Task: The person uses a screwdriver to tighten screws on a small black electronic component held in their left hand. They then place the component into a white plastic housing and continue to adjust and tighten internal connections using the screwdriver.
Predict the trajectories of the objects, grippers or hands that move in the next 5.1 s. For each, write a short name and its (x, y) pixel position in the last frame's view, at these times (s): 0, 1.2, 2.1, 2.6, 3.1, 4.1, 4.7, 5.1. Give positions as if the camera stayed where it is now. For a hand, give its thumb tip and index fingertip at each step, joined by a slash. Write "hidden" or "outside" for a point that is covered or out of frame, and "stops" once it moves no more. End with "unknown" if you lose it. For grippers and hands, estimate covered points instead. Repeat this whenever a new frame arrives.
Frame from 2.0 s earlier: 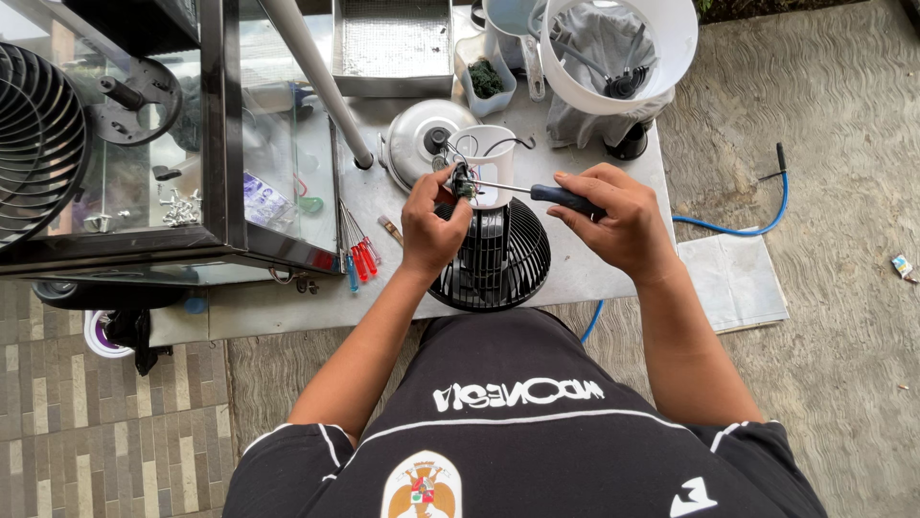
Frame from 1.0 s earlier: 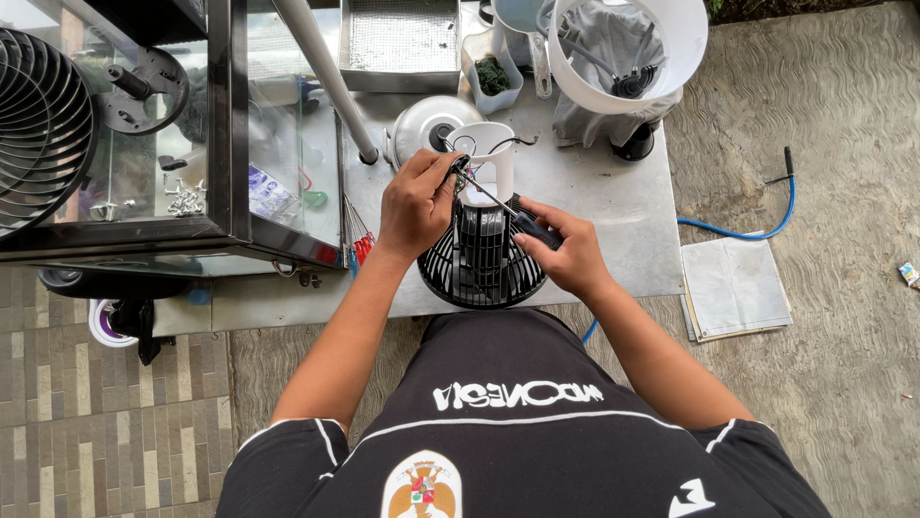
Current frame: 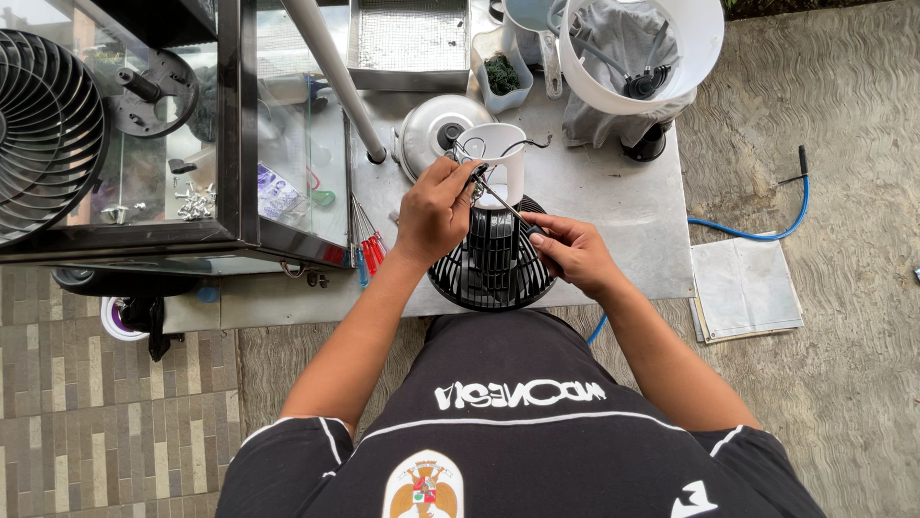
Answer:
dark-handled screwdriver: (523, 222) (601, 182) stops
small black electronic control panel: (476, 174) (471, 175) (485, 179) (492, 179) (486, 167) (496, 166) (486, 156) (489, 155)
black fan with white cylindrical housing: (493, 230) (512, 203) (515, 216) (517, 220) (517, 213) stops
left hand: (468, 184)/(478, 161) (484, 188)/(460, 172) (511, 184)/(465, 152) (516, 187)/(481, 155) (510, 179)/(463, 153) (512, 171)/(466, 144) (473, 160)/(469, 164) (474, 160)/(479, 172)
right hand: (532, 238)/(521, 220) (525, 142)/(521, 118) (511, 131)/(492, 118) (518, 144)/(490, 125) (514, 151)/(495, 139) (509, 155)/(496, 137) (522, 160)/(513, 147) (516, 155)/(512, 150)

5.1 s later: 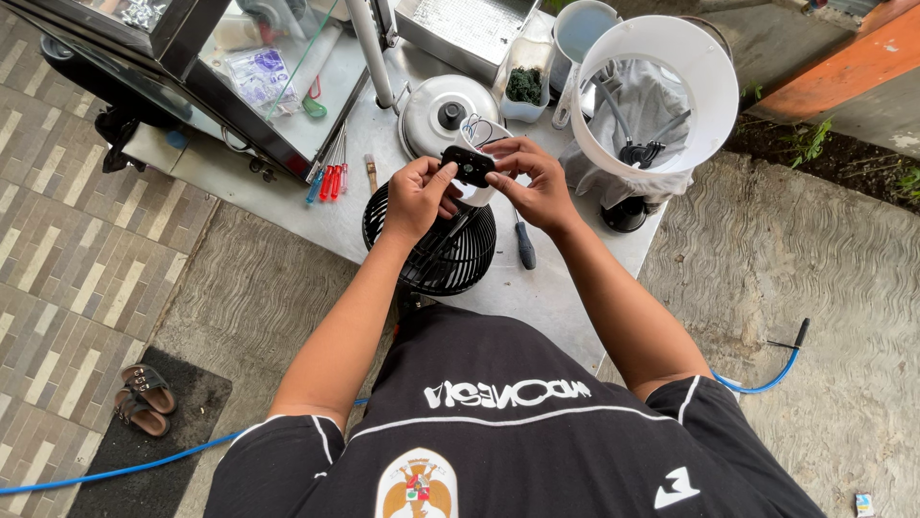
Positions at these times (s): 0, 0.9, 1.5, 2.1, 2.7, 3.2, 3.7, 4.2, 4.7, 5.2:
small black electronic control panel: (467, 167) (469, 180) (480, 192) (479, 194) (478, 190) (482, 196) (482, 197) (489, 196) stops
left hand: (452, 165)/(454, 178) (449, 179)/(456, 177) (469, 185)/(468, 183) (469, 186)/(468, 184) (466, 188)/(464, 181) (484, 175)/(497, 149) (488, 182)/(486, 172) (490, 181)/(491, 174) (480, 197)/(497, 175) (476, 193)/(500, 163)
right hand: (488, 178)/(489, 173) (473, 175)/(488, 172) (468, 174)/(493, 165) (476, 173)/(498, 160) (480, 195)/(492, 176) (482, 199)/(494, 179) (485, 200)/(504, 186) (492, 199)/(510, 193) (497, 207)/(507, 181) (493, 211)/(511, 172)

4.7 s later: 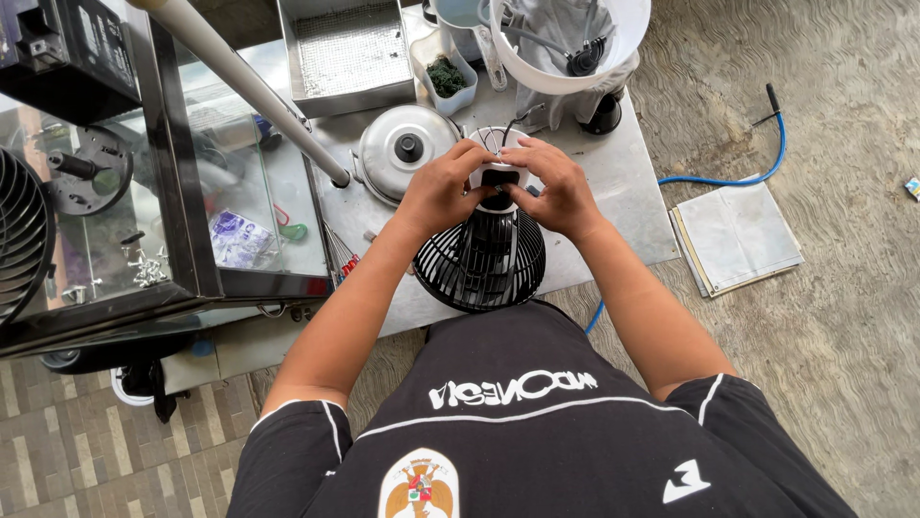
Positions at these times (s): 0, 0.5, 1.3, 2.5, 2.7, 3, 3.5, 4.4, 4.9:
small black electronic control panel: (499, 180) (498, 178) (493, 181) (498, 171) (498, 173) (508, 160) (514, 153) (535, 183) (552, 186)
black fan with white cylindrical housing: (484, 233) (487, 227) (486, 227) (490, 223) (490, 224) (493, 213) (500, 210) (520, 232) (527, 236)
left hand: (493, 190)/(496, 162) (486, 189)/(493, 150) (490, 205)/(484, 137) (489, 166)/(494, 125) (479, 166)/(494, 123) (498, 201)/(469, 137) (507, 200)/(477, 142) (535, 220)/(484, 162) (546, 234)/(496, 166)
right hand: (509, 188)/(505, 160) (508, 194)/(504, 151) (501, 206)/(500, 145) (503, 177)/(505, 130) (515, 170)/(510, 128) (527, 156)/(523, 119) (529, 156)/(541, 115) (539, 189)/(546, 189) (555, 190)/(562, 194)

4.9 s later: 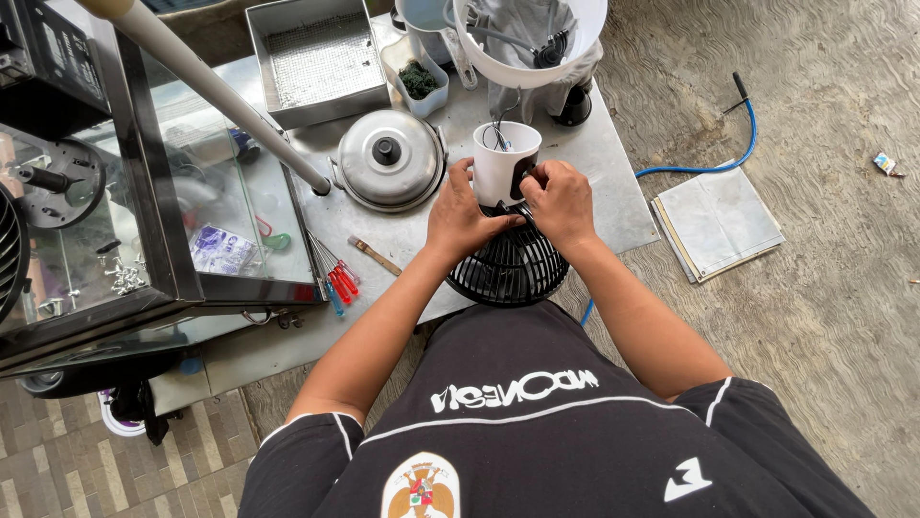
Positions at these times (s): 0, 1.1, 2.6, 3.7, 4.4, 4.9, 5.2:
small black electronic control panel: (525, 176) (524, 181) (524, 186) (478, 181) (506, 186) (498, 208) (509, 196)
black fan with white cylindrical housing: (505, 226) (505, 225) (502, 224) (478, 222) (460, 206) (451, 207) (455, 197)
left hand: (523, 222)/(469, 160) (509, 203)/(466, 170) (494, 202)/(470, 156) (438, 214)/(415, 229) (407, 206)/(376, 217) (408, 204)/(368, 214) (498, 164)/(470, 139)
right hand: (528, 179)/(535, 182) (529, 180)/(533, 183) (524, 192)/(520, 158) (496, 199)/(478, 189) (490, 218)/(472, 197) (475, 209)/(450, 192) (483, 209)/(449, 176)

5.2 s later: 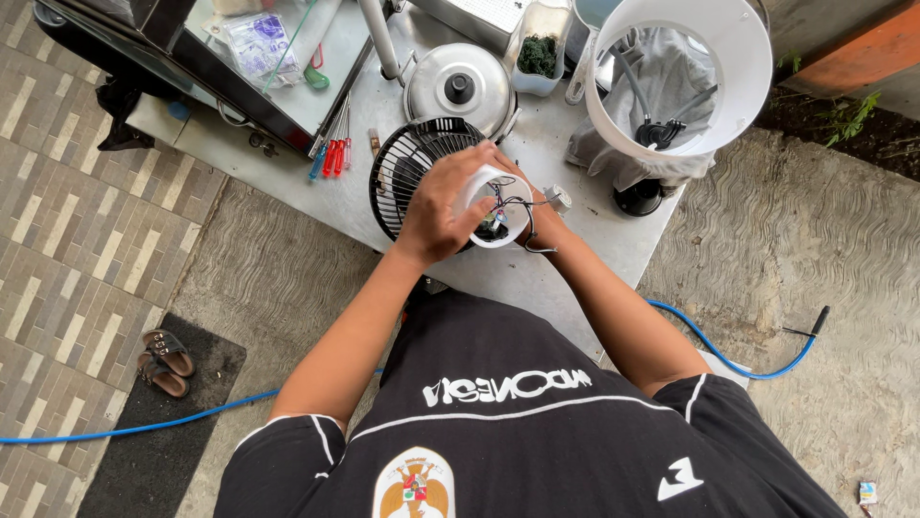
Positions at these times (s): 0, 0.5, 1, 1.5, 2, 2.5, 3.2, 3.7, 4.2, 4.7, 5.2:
small black electronic control panel: (492, 230) (486, 225) (471, 229) (453, 219) (474, 232) (485, 227) (493, 225) (498, 231) (482, 236) (471, 226) (439, 219)
black fan with white cylindrical housing: (448, 190) (447, 185) (445, 186) (436, 186) (445, 193) (452, 191) (454, 191) (454, 191) (453, 191) (451, 192) (431, 183)
left hand: (486, 200)/(487, 157) (480, 188)/(493, 162) (453, 189)/(479, 171) (426, 168)/(456, 153) (440, 166)/(447, 151) (433, 176)/(443, 169) (435, 210)/(438, 200) (436, 206)/(441, 189) (444, 200)/(448, 179) (418, 191)/(441, 151) (431, 180)/(438, 148)
right hand: (480, 218)/(472, 168) (528, 229)/(523, 185) (528, 214)/(520, 185) (490, 208)/(479, 180) (485, 239)/(499, 161) (475, 234)/(497, 163) (480, 230)/(500, 169) (486, 243)/(512, 168) (479, 244)/(497, 174) (471, 230)/(488, 167) (451, 224)/(459, 147)

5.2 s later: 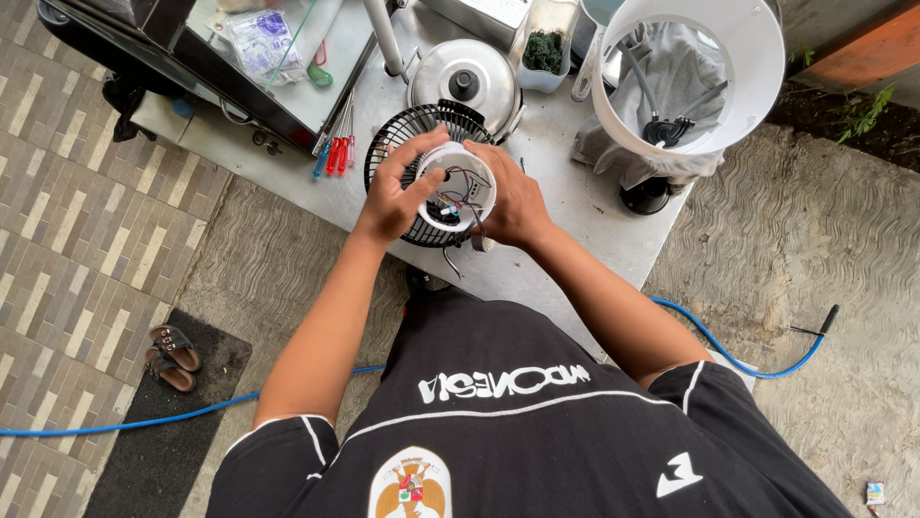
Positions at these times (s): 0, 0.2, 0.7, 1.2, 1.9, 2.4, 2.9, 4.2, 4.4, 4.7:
dark-handled screwdriver: hidden hidden (547, 215) (561, 198) (525, 133) (440, 68) (346, 15) (388, 52) (437, 82) (508, 141)
small black electronic control panel: (446, 214) (451, 212) (486, 247) (480, 241) hidden hidden hidden hidden hidden hidden
black fan with white cylindrical housing: (438, 177) (440, 180) (463, 196) (461, 198) (467, 235) stops
left hand: (439, 174)/(446, 143) (446, 171)/(454, 142) (499, 200)/(508, 182) (448, 169)/(476, 169) (368, 162)/(368, 158) (232, 97)/(215, 84) (224, 48)/(228, 41) (235, 60)/(225, 44) (266, 88)/(249, 64) (353, 136)/(343, 116)
right hand: (457, 220)/(467, 142) (480, 217)/(487, 147) (539, 226)/(547, 218) (563, 207)/(564, 203) (542, 152)/(553, 121) (461, 48)/(474, 22) outside (396, 33)/(435, 21) (450, 66)/(485, 51) (530, 133)/(557, 116)

